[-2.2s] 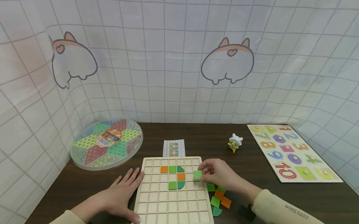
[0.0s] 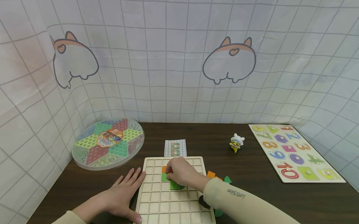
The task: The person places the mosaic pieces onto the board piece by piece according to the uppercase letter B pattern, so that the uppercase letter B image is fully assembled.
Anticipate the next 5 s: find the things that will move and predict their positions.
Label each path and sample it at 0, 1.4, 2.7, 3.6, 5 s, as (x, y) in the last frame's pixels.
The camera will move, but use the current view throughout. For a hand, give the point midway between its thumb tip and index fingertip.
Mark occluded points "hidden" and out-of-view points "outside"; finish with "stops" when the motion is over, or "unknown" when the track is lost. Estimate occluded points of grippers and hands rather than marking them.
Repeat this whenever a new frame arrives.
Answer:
orange square tile: (211, 175) (211, 175) (212, 172) (199, 167) (165, 185)
right hand: (166, 174) (201, 167) (209, 171) (199, 166) (167, 184)

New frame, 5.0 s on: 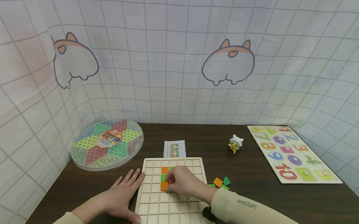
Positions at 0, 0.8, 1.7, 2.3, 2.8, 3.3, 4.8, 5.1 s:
right hand: (167, 185) (166, 185) (165, 186) (186, 174) (214, 174) (221, 187) (225, 186) (217, 183)

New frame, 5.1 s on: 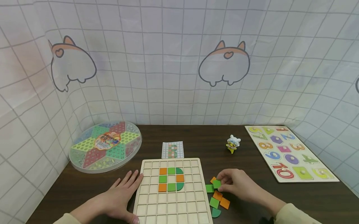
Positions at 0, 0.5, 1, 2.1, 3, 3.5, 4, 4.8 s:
light green square tile: (217, 184) (185, 193) (167, 196) (161, 197) stops
right hand: (214, 183) (186, 191) (170, 193) (163, 196) (163, 196) (168, 192) (203, 172) (212, 180)

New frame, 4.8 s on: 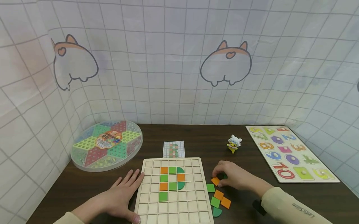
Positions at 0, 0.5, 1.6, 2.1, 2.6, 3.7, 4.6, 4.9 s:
orange square tile: (216, 181) (212, 173) (175, 195) stops
right hand: (212, 179) (210, 173) (178, 192) (175, 195) (174, 194) (173, 194) (206, 174) (221, 172)

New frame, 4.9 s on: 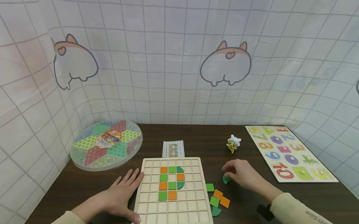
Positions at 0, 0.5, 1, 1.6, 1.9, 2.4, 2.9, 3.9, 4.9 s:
dark green quarter-circle tile: (226, 179) (225, 179) (224, 181) (211, 179) (196, 182) (182, 189) (180, 194) stops
right hand: (220, 172) (221, 178) (220, 180) (210, 177) (197, 179) (183, 187) (180, 191) (181, 192) (193, 184)

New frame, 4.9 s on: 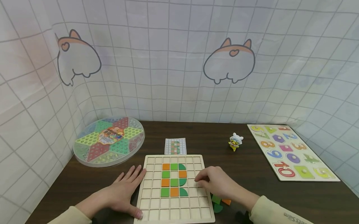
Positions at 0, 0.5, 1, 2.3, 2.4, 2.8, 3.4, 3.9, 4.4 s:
light green square tile: (212, 185) (212, 185) (212, 184) (211, 173) (209, 175) (198, 183) (192, 188) (217, 176) (216, 175)
right hand: (195, 181) (214, 182) (210, 182) (210, 173) (208, 174) (199, 183) (193, 186) (216, 174) (216, 182)

